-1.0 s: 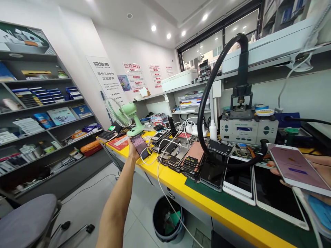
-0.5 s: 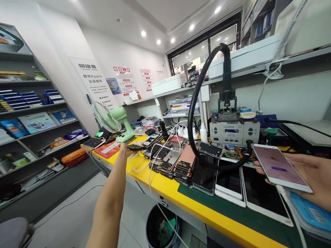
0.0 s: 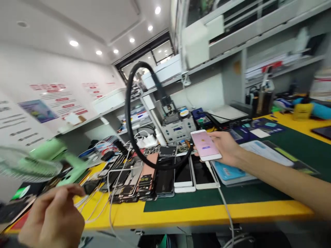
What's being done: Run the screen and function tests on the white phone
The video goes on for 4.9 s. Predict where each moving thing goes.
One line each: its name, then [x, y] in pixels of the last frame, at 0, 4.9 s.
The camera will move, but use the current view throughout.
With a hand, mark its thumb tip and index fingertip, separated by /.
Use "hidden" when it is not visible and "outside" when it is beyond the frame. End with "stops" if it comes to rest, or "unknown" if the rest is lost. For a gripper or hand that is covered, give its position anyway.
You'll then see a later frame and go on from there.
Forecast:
white phone: [205, 145] [214, 154]
right hand: [206, 135]/[196, 138] [217, 150]/[208, 144]

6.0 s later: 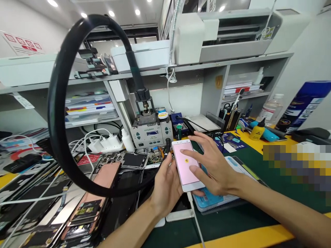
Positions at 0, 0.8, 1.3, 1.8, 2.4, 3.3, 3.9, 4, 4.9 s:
right hand: [193, 168]/[183, 152] [197, 163]/[189, 149] [194, 166]/[185, 150] [195, 173]/[185, 159] [203, 164]/[192, 156] [202, 166]/[192, 161] [194, 182]/[183, 171] [193, 183]/[182, 170] [199, 182]/[187, 177]

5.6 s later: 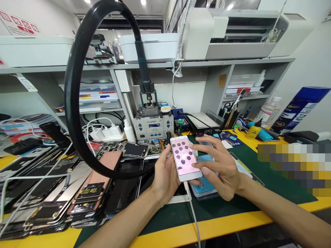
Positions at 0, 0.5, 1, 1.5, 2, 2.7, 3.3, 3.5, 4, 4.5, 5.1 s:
left hand: [172, 145]/[189, 145] [169, 145]/[189, 146] [172, 146]/[189, 145] [173, 146]/[190, 145] [173, 147]/[189, 145] [172, 146]/[188, 145] [174, 147]/[189, 145] [174, 147]/[189, 145] [180, 152]/[190, 149] [183, 157]/[192, 154] [186, 159]/[189, 154]
right hand: [205, 171]/[194, 168] [207, 160]/[197, 158] [201, 162]/[190, 152] [201, 167]/[189, 159] [205, 164]/[194, 161] [204, 168]/[193, 166] [199, 176]/[188, 171] [197, 176]/[184, 167] [203, 155]/[192, 149] [203, 157]/[191, 152] [203, 159]/[193, 154]

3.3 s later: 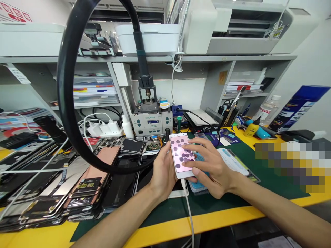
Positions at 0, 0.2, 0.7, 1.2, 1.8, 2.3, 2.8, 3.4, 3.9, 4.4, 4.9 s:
left hand: [172, 143]/[188, 141] [173, 142]/[188, 141] [178, 148]/[188, 145] [181, 153]/[190, 150] [184, 155]/[188, 150] [179, 152]/[188, 148] [178, 151]/[187, 147] [177, 150]/[187, 147] [177, 150]/[186, 146] [177, 150]/[186, 147] [175, 147]/[186, 145]
right hand: [197, 171]/[186, 167] [195, 172]/[183, 163] [202, 151]/[191, 145] [201, 153]/[190, 148] [201, 155]/[191, 150] [200, 158]/[190, 152] [202, 158]/[191, 153] [202, 155]/[191, 149] [196, 155]/[186, 145] [195, 154]/[187, 143] [192, 151]/[185, 138]

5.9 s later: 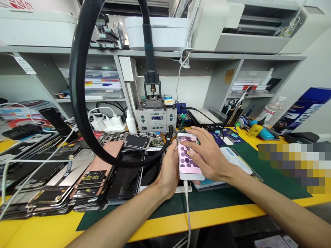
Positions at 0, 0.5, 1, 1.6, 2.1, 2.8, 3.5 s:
right hand: [192, 152]/[182, 142] [189, 157]/[181, 146] [192, 166]/[181, 156] [194, 174]/[183, 166] [193, 167]/[183, 158] [193, 161]/[187, 144] [192, 155]/[186, 138]

